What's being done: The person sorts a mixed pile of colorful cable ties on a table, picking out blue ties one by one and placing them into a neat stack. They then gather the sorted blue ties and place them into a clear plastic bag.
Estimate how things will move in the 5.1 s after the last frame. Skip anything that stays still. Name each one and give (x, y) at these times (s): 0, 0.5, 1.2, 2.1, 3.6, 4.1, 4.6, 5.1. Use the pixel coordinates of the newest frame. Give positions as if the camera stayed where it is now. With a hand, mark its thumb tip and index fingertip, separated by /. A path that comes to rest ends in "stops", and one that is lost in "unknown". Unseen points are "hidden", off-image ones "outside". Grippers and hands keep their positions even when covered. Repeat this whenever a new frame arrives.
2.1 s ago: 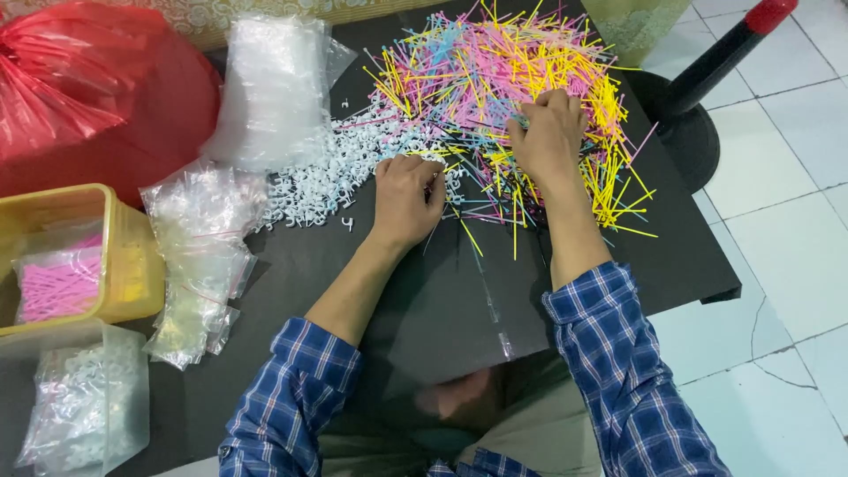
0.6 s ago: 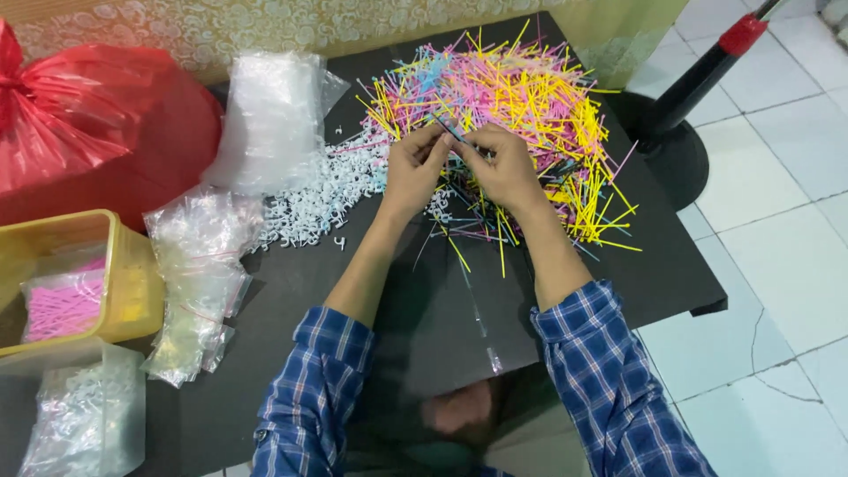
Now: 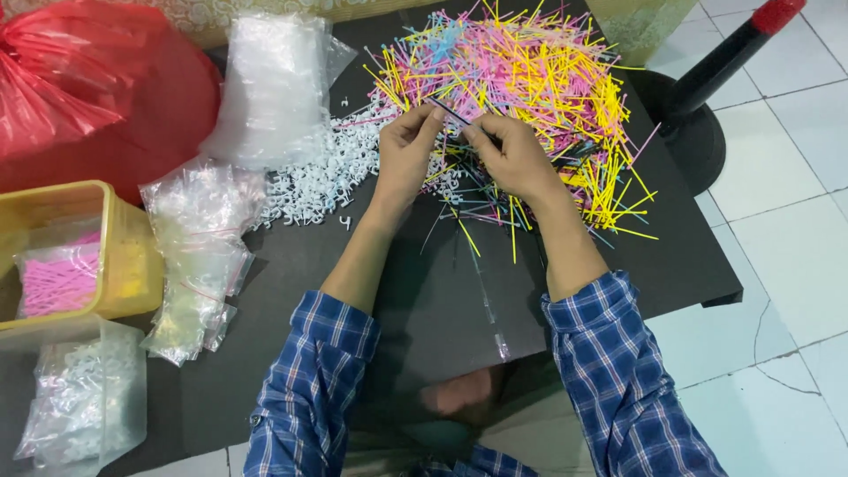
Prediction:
bundle of blue cable ties: hidden hidden hidden (426, 112) (443, 112) (438, 112) (446, 118) (457, 134)
black cable tie: (452, 113) (468, 103) hidden hidden hidden hidden hidden hidden
left hand: (441, 110)/(450, 113) (441, 113)/(446, 109) (425, 118)/(414, 79) (428, 117)/(426, 95) (444, 118)/(455, 109) (441, 119)/(444, 110) (443, 127)/(452, 113) (453, 141)/(471, 134)
right hand: (474, 125)/(471, 152) (486, 111)/(492, 151) (485, 119)/(479, 138) (450, 137)/(454, 153) (456, 135)/(449, 164) (435, 157)/(441, 188) (460, 116)/(461, 102) (474, 109)/(473, 113)

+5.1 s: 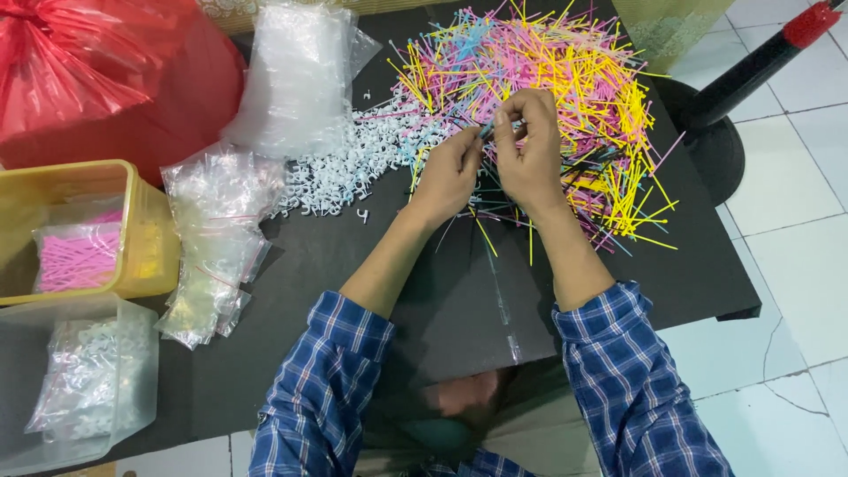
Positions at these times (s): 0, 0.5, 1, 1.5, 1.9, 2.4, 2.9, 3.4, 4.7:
bundle of blue cable ties: (480, 133) (466, 121) (426, 104) (426, 115) (422, 112) (455, 116) (419, 112) (426, 112) (474, 117)
left hand: (476, 139)/(493, 134) (464, 124)/(478, 143) (425, 110)/(442, 118) (423, 128)/(440, 121) (430, 122)/(443, 123) (459, 118)/(474, 123) (429, 116)/(442, 112) (433, 116)/(446, 125) (477, 135)/(484, 117)
right hand: (501, 108)/(499, 112) (519, 108)/(517, 100) (463, 168)/(464, 157) (489, 197)/(486, 192) (495, 160)/(494, 152) (480, 135)/(476, 122) (522, 135)/(529, 136) (511, 144)/(517, 142) (506, 123)/(505, 118)

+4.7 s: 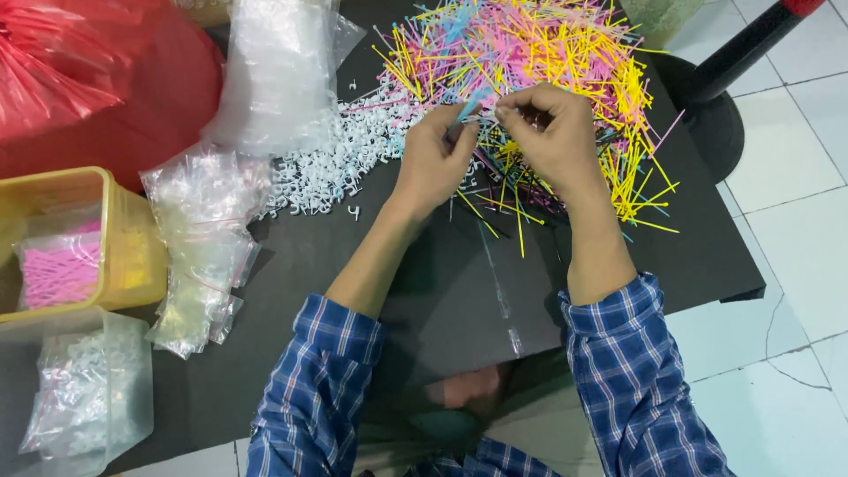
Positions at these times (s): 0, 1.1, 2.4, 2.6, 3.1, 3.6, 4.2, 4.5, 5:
bundle of blue cable ties: (468, 111) (421, 98) (412, 97) (425, 105) (430, 117) (419, 107) (394, 91) (422, 99) (467, 127)
left hand: (471, 130)/(478, 111) (425, 104)/(448, 116) (423, 108)/(440, 112) (443, 112)/(452, 116) (454, 113)/(457, 117) (442, 105)/(453, 102) (406, 96)/(422, 102) (433, 109)/(443, 117) (470, 139)/(476, 156)
right hand: (502, 116)/(500, 111) (499, 137)/(481, 114) (492, 119)/(490, 116) (500, 107)/(498, 101) (469, 126)/(463, 129) (467, 118)/(461, 127) (493, 110)/(482, 102) (487, 145)/(473, 142) (491, 118)/(479, 107)

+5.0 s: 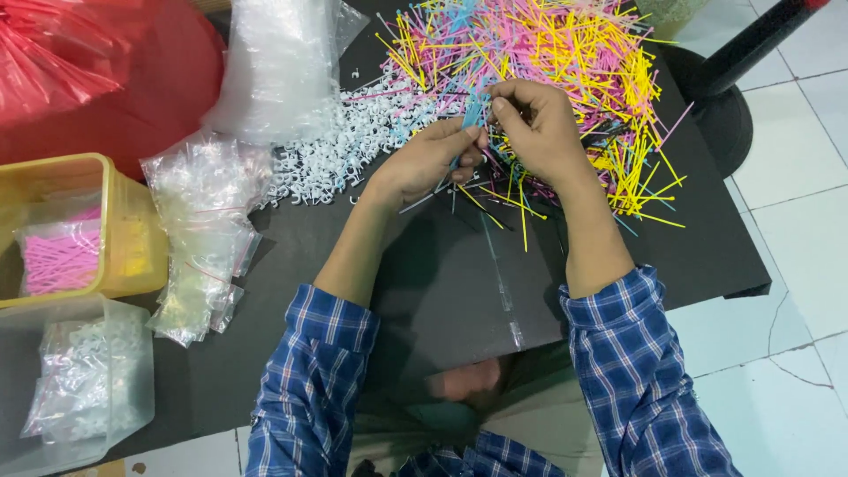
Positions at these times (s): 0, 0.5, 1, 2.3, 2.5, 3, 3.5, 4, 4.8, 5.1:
bundle of blue cable ties: (472, 117) (469, 126) (435, 113) (432, 99) (417, 95) (427, 100) (436, 102) (420, 98) stops
left hand: (475, 129)/(481, 147) (475, 133)/(478, 146) (452, 122)/(456, 130) (449, 97)/(465, 103) (426, 102)/(444, 115) (435, 103)/(456, 112) (457, 108)/(467, 117) (438, 101)/(451, 110) stops
right hand: (497, 108)/(485, 96) (495, 115)/(455, 104) (491, 135)/(504, 118) (468, 147)/(467, 136) (497, 122)/(496, 108) (514, 127)/(517, 119) (499, 101)/(495, 103) (530, 108)/(527, 98) (528, 123)/(526, 122) (539, 101)/(542, 108)

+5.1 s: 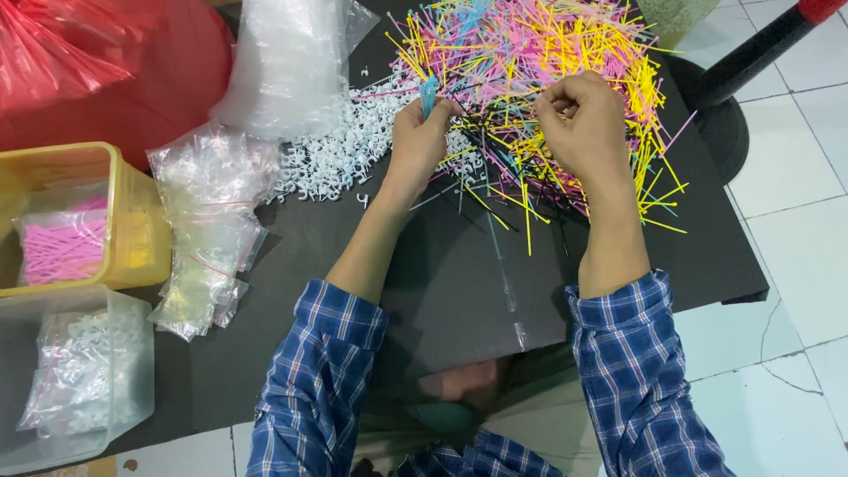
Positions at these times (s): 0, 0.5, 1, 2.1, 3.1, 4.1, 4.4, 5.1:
bundle of blue cable ties: (428, 99) (436, 102) (436, 101) (434, 104) (454, 110) (443, 106) (474, 117) (445, 105)
left hand: (445, 105)/(457, 114) (453, 107)/(467, 114) (454, 105)/(467, 114) (454, 108)/(467, 117) (481, 113)/(491, 118) (470, 110)/(481, 102) (487, 125)/(494, 138) (459, 107)/(478, 103)
right hand: (542, 105)/(545, 112) (558, 86)/(554, 91) (580, 56)/(569, 54) (543, 98)/(549, 100) (508, 99)/(508, 99) (507, 96)/(503, 104) (489, 118)/(484, 112) (499, 102)/(484, 93)

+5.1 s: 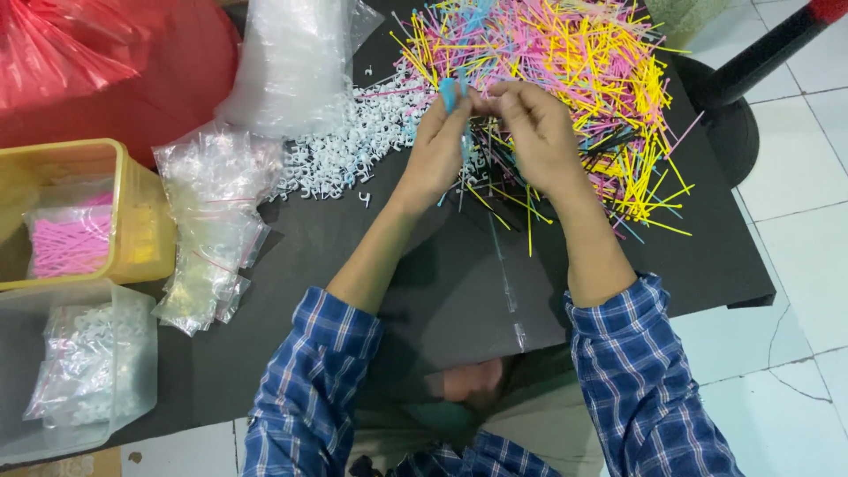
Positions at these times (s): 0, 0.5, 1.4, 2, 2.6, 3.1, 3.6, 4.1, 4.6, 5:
bundle of blue cable ties: (452, 103) (373, 196) (391, 290) stops
small bunch of blue cable ties: hidden hidden hidden hidden hidden hidden (443, 134) (460, 119) (454, 141) (455, 143)
left hand: (465, 105)/(484, 102) (385, 190)/(399, 198) (399, 186)/(393, 188) (417, 163)/(416, 161) (425, 172)/(409, 171) (426, 162)/(427, 163) (441, 171)/(437, 168) (370, 165)/(368, 166) (439, 157)/(447, 150) (431, 146)/(441, 124)
right hand: (505, 101)/(491, 91) (395, 235)/(401, 245) (454, 155)/(457, 152) (459, 135)/(459, 134) (497, 112)/(497, 107) (463, 133)/(466, 135) (443, 144)/(446, 144) (456, 128)/(460, 138) (458, 138)/(455, 141) (451, 137)/(450, 141)

